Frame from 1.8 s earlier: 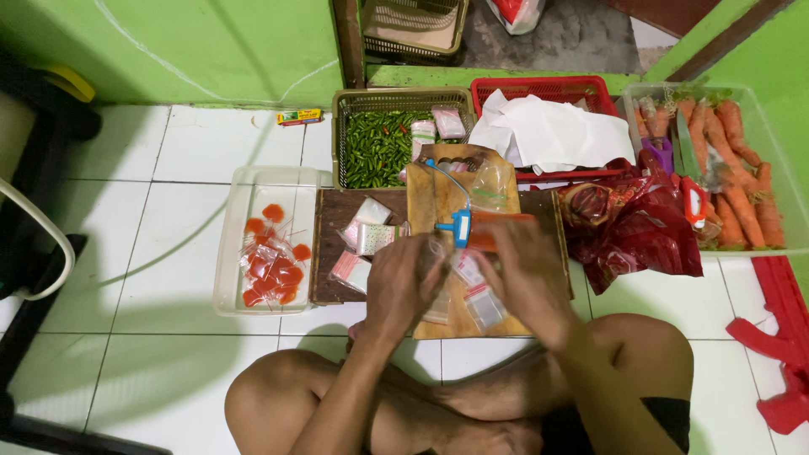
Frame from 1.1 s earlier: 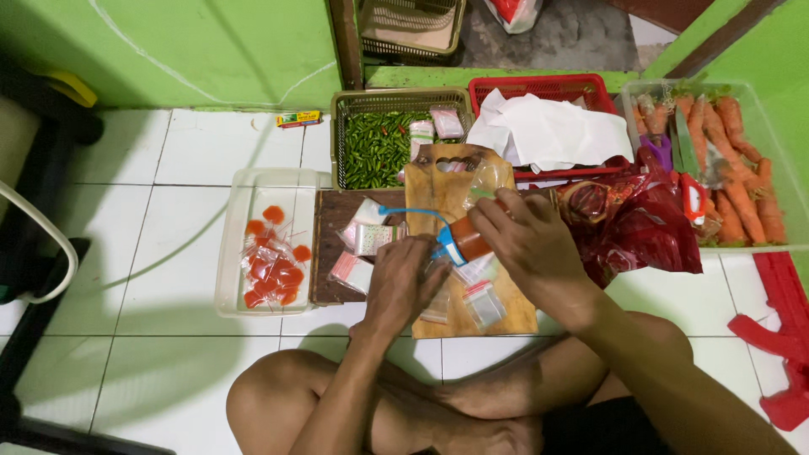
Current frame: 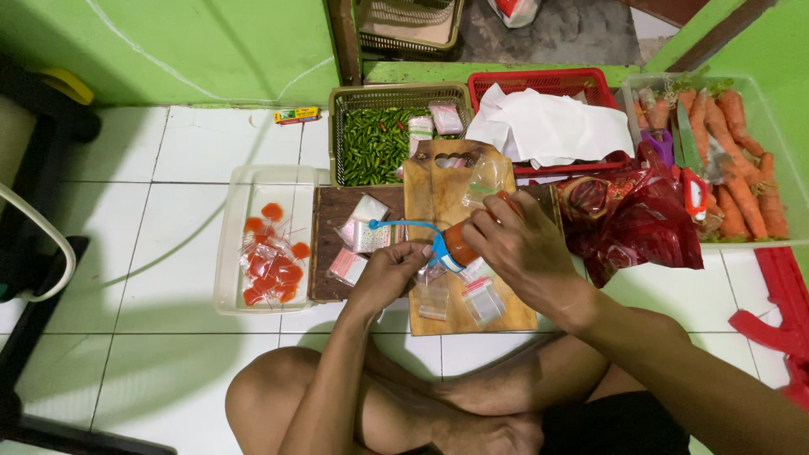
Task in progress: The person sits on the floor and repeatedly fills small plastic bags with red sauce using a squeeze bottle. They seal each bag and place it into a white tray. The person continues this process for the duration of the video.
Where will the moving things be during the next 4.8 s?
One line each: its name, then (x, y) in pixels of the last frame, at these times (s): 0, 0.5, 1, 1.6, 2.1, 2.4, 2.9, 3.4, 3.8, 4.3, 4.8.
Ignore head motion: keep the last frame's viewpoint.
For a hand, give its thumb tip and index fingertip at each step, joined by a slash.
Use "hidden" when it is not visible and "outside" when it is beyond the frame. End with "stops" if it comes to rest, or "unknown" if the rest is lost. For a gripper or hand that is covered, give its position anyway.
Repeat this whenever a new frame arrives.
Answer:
red sauce squeeze bottle with blue cap: (473, 238) (472, 230) (484, 208) (478, 229) (483, 231) (492, 224) stops
small clear plastic bag: (430, 264) (430, 257) (431, 249) (433, 258) (433, 255) (421, 247) (439, 243) (446, 247) (445, 246) (435, 246) (356, 240)
left hand: (430, 250)/(435, 256) (448, 269)/(435, 240) (442, 261)/(434, 229) (449, 266)/(439, 244) (447, 267)/(439, 242) (445, 255)/(427, 237) (445, 251)/(433, 218) (449, 252)/(449, 232) (434, 240)/(442, 236) (418, 236)/(426, 231) (319, 237)/(319, 233)
right hand: (489, 225)/(477, 223) (496, 216)/(470, 209) (509, 188)/(489, 187) (493, 211)/(483, 212) (505, 217)/(491, 216) (500, 246)/(494, 203) (454, 242)/(453, 229) (457, 246)/(455, 235) (452, 248)/(453, 242) (438, 240)/(438, 236) (334, 229)/(334, 225)

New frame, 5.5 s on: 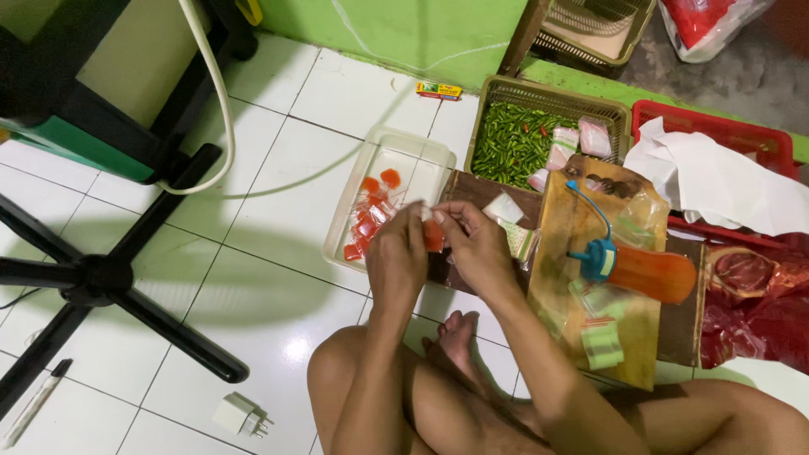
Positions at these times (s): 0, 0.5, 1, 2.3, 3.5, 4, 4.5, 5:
small clear plastic bag: (432, 230) (401, 227) stops
small clear plastic bag: (548, 326) (548, 326) (583, 284) (592, 298) (595, 304) (550, 262) (560, 278) (550, 287)
left hand: (418, 213)/(421, 204) (551, 256)/(553, 247) (613, 297)/(597, 281) (625, 321)/(614, 307) (620, 318)/(634, 296) (566, 278)/(552, 253) (588, 302)/(579, 273) (574, 277)/(574, 283)
right hand: (440, 213)/(436, 207) (564, 287)/(551, 275) (619, 289)/(618, 280) (626, 307)/(608, 304) (606, 312)/(601, 331) (649, 274)/(640, 238) (657, 265)/(648, 251) (672, 261)/(652, 260)

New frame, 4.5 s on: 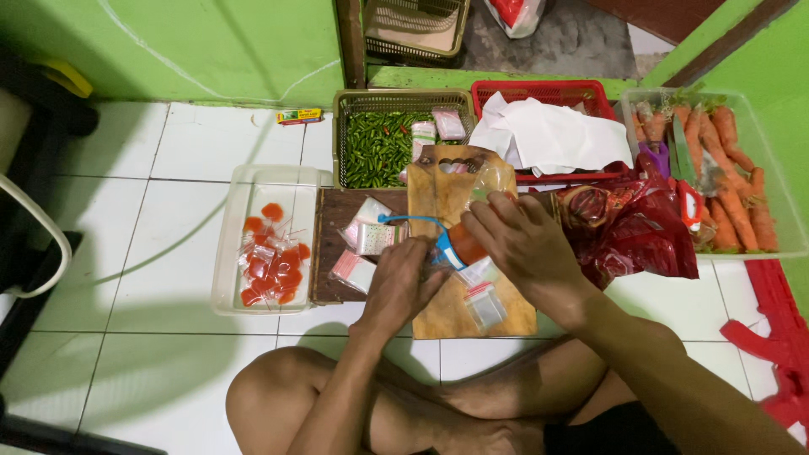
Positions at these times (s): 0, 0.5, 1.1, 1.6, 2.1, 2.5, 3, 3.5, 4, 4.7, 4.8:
red sauce squeeze bottle with blue cap: (478, 238) (474, 241) (488, 226) (498, 225) stops
small clear plastic bag: (432, 260) (426, 271) (425, 265) (444, 250) (446, 258) (447, 261) (436, 255) (368, 239) hidden hidden hidden
left hand: (450, 275)/(437, 252) (431, 258)/(436, 262) (421, 245)/(427, 250) (443, 257)/(437, 229) (455, 259)/(453, 237) (443, 255)/(447, 253) (429, 247)/(433, 246) (360, 224)/(355, 221) (347, 220)/(351, 214) (460, 264)/(460, 262) (457, 262)/(459, 262)
right hand: (488, 226)/(473, 216) (492, 219)/(476, 223) (523, 233)/(488, 207) (473, 235)/(473, 221) (461, 245)/(458, 243) (457, 255)/(456, 253) (441, 255)/(443, 245) (383, 219)/(380, 210) (387, 243)/(379, 232) (492, 271)/(479, 257) (495, 273)/(480, 262)

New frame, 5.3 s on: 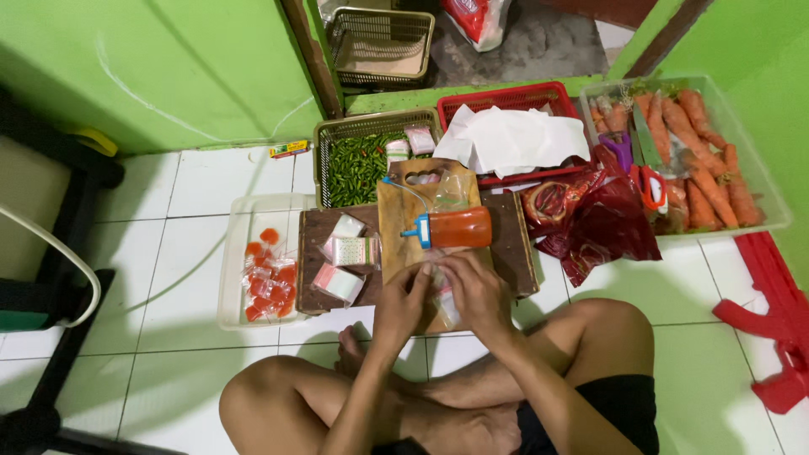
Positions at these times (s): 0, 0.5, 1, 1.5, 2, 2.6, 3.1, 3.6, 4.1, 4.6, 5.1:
red sauce squeeze bottle with blue cap: (455, 229) (455, 229) (455, 229) (455, 229) (455, 229) (451, 224) (422, 236) (423, 245) (435, 231) (454, 228) (454, 228)
small clear plastic bag: (434, 268) (425, 276) (425, 282) (425, 274) (412, 282) (392, 257) (396, 269) (396, 274) (393, 272) (395, 262) (406, 276)
left hand: (430, 264)/(432, 265) (424, 279)/(418, 271) (443, 292)/(432, 281) (428, 292)/(418, 270) (424, 293)/(412, 273) (399, 262)/(386, 247) (413, 274)/(397, 260) (395, 262)/(402, 261) (386, 256)/(392, 253) (393, 269)/(383, 244) (409, 275)/(408, 268)
right hand: (445, 269)/(436, 264) (431, 274)/(426, 263) (435, 280)/(431, 290) (439, 278)/(447, 276) (416, 289)/(417, 279) (455, 244)/(445, 206) (431, 227)/(420, 224) (430, 229)/(426, 233) (443, 233)/(429, 219) (427, 243)/(427, 231) (412, 274)/(415, 270)

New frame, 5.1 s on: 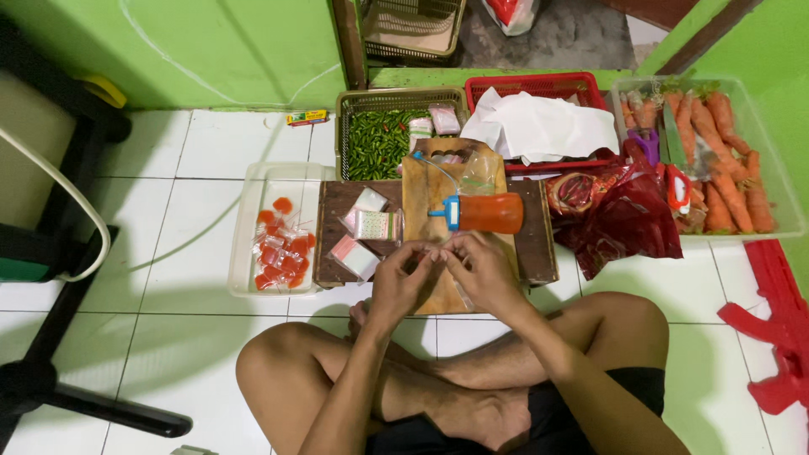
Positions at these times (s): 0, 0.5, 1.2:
small clear plastic bag: (436, 254) (432, 258) (298, 248)
left hand: (440, 254)/(438, 247) (430, 255)/(436, 248) (337, 244)/(327, 230)
right hand: (443, 253)/(445, 249) (435, 256)/(438, 248) (357, 226)/(351, 200)

